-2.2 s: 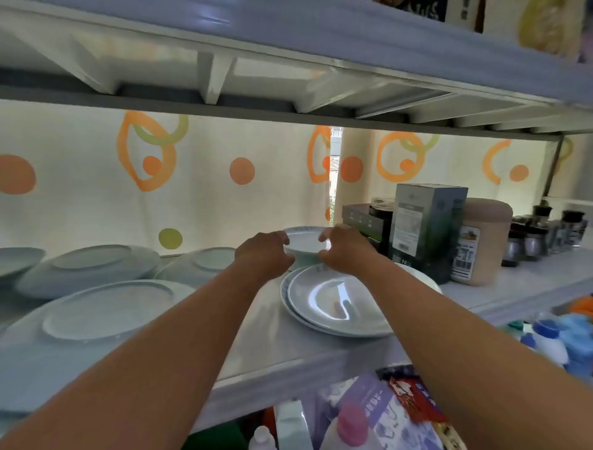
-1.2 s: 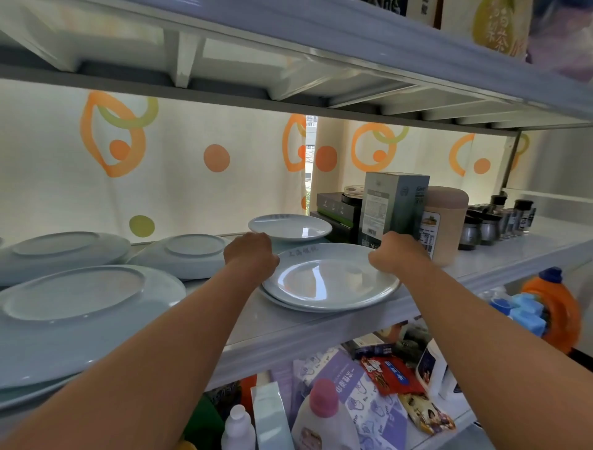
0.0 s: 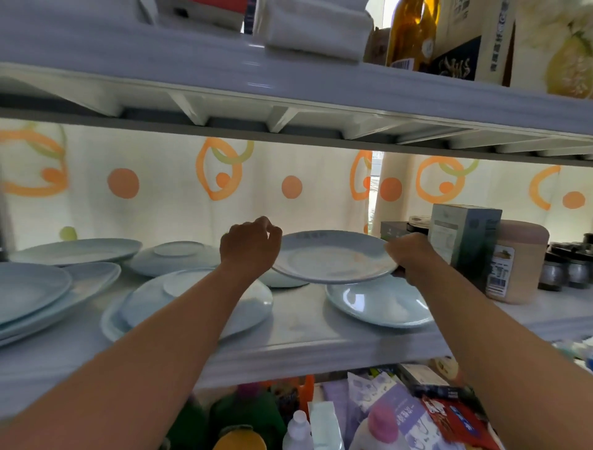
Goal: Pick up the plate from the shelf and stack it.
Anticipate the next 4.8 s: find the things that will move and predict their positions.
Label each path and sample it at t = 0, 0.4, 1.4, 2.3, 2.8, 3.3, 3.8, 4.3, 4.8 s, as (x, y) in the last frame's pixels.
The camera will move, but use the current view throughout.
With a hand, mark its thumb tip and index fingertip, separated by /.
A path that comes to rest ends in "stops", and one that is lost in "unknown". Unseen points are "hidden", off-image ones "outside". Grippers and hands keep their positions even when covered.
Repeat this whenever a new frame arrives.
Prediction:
large pale blue plate: (334, 256) (226, 241) (41, 282) (27, 286) (27, 286) (27, 286) hidden hidden hidden
pale blue round plate: (352, 248) (352, 248) (352, 248) (352, 248) (352, 248) (352, 248) (352, 248) (360, 242) (370, 271)
left hand: (270, 224)/(267, 230) (130, 224)/(139, 223) outside (59, 226)/(65, 218) (257, 244)/(255, 230) (320, 261)/(323, 247) (334, 257)/(331, 250) (339, 246)/(351, 232) (345, 261)/(357, 263)
right hand: (386, 249)/(387, 247) (278, 241)/(278, 242) (85, 259)/(77, 266) (122, 241)/(126, 240) (299, 238)/(297, 231) (362, 260)/(359, 257) (360, 262)/(357, 255) (378, 251)/(376, 251) (382, 292)/(379, 281)

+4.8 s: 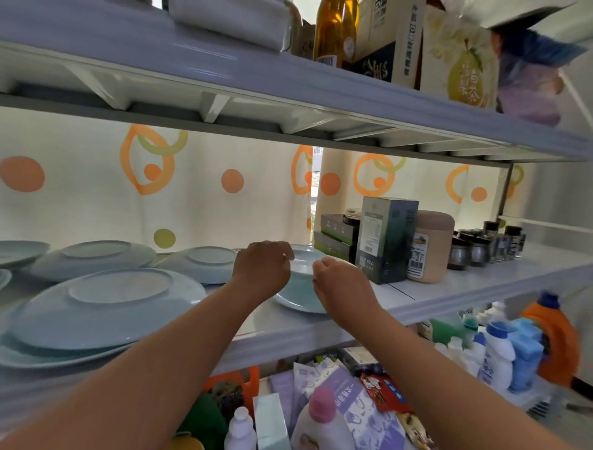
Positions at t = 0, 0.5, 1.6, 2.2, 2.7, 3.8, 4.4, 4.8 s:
pale blue round plate: (306, 262) (306, 276) (313, 298) stops
pale blue round plate: (285, 251) (285, 251) (285, 251) (290, 246) (289, 241) (328, 232) (344, 275) (336, 278)
left hand: (279, 253)/(293, 254) (276, 263)/(284, 266) (263, 239)/(260, 248) (269, 235)/(268, 241) (257, 227)/(260, 234) (297, 223)/(310, 223) (309, 277)/(308, 286) (309, 278)/(305, 282)
right hand: (316, 280)/(313, 271) (310, 302)/(304, 287) (317, 247)/(317, 253) (295, 258)/(303, 256) (288, 257)/(302, 248) (357, 240)/(357, 231) (367, 285)/(376, 276) (372, 271)/(376, 278)

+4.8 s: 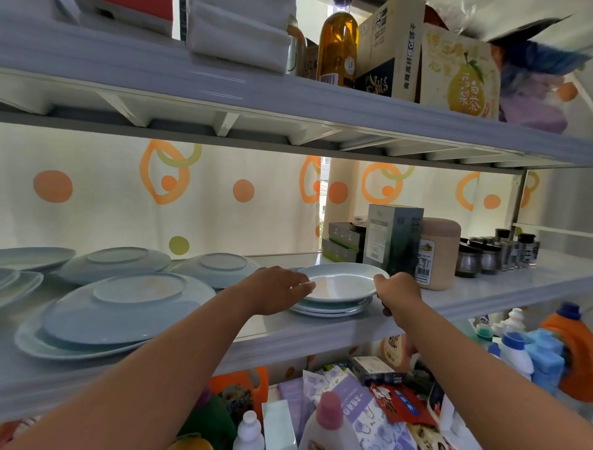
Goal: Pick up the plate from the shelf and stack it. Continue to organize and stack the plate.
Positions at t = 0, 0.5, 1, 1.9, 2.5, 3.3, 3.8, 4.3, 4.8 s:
pale blue round plate: (339, 282) (325, 286) stops
pale blue round plate: (219, 268) (219, 268) (219, 268) (213, 258) (229, 208) (313, 258) (323, 273) (320, 279) (320, 279)
left hand: (314, 282)/(311, 286) (282, 265)/(282, 270) (211, 264)/(215, 259) (179, 257)/(182, 251) (198, 245)/(199, 231) (277, 254)/(281, 255) (291, 266)/(296, 269) (275, 263)/(283, 264) (202, 263)/(205, 262)
right hand: (377, 277)/(381, 283) (337, 260)/(343, 257) (238, 279)/(242, 256) (235, 262)/(230, 259) (265, 221)/(261, 225) (345, 268)/(348, 258) (359, 271)/(366, 268) (319, 262)/(322, 267) (238, 286)/(230, 259)

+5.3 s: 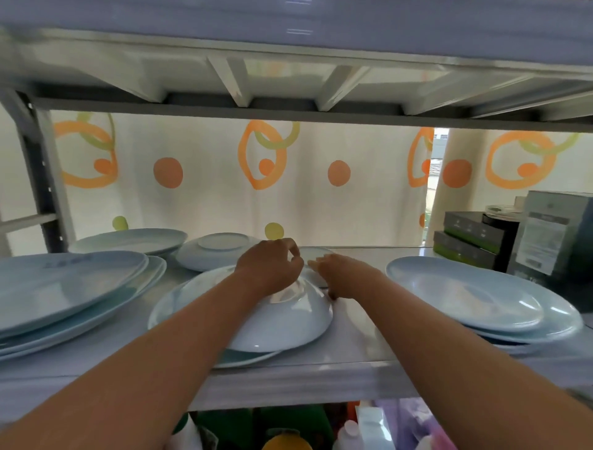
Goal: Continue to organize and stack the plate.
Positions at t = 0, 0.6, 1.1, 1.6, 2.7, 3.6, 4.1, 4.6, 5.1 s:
pale blue round plate: (313, 260) (310, 256) (306, 240) (324, 213) (491, 283) (463, 285) stops
left hand: (298, 256)/(298, 255) (297, 253)/(297, 251) (292, 258)/(296, 258) (303, 241)/(303, 231) (469, 303)/(496, 307) (381, 267)/(392, 260) (226, 252)/(233, 247) (217, 245)/(222, 238) (216, 248)/(216, 250)
right hand: (329, 288)/(315, 268) (320, 265)/(312, 255) (334, 244)/(323, 226) (370, 214)/(365, 209) (573, 292)/(572, 296) (424, 253)/(423, 250) (290, 254)/(281, 240) (273, 262)/(256, 234) (260, 255)/(242, 235)

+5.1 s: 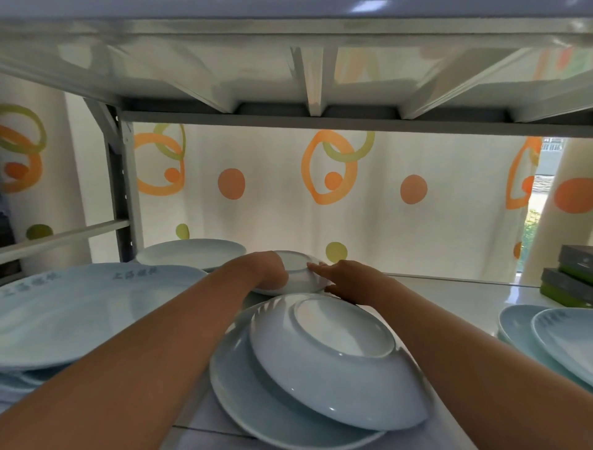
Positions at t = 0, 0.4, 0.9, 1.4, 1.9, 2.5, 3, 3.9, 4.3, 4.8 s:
pale blue round plate: (295, 271) (294, 273) (309, 239) (390, 226) outside outside (584, 335) stops
left hand: (279, 270)/(277, 271) (281, 275)/(284, 272) (292, 239)/(292, 218) (395, 258)/(382, 228) outside outside outside (291, 275)/(295, 272) (256, 275)/(262, 278) (268, 293)/(272, 293)
right hand: (326, 281)/(306, 256) (335, 278)/(302, 264) (346, 244)/(335, 228) (446, 250)/(441, 242) outside outside outside (348, 271)/(350, 266) (328, 278)/(336, 282) (323, 283)/(327, 288)

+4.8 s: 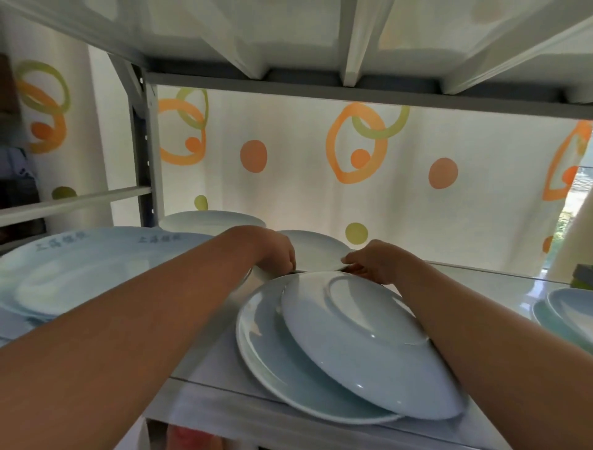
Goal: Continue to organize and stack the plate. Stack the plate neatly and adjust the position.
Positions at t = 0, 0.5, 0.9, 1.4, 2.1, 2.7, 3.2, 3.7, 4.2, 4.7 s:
pale blue round plate: (313, 251) (315, 230) (372, 216) (577, 265) outside outside outside outside hidden hidden
left hand: (291, 267)/(294, 268) (287, 254)/(295, 243) (363, 242)/(372, 227) outside outside outside (489, 265)/(486, 254) (239, 223)/(243, 225) (208, 214)/(207, 214) (202, 218)/(203, 221)
right hand: (343, 263)/(348, 268) (349, 237)/(348, 232) (422, 233)/(421, 223) outside outside outside (527, 284)/(520, 284) (292, 238)/(289, 236) (246, 231)/(231, 223) (237, 234)/(248, 240)

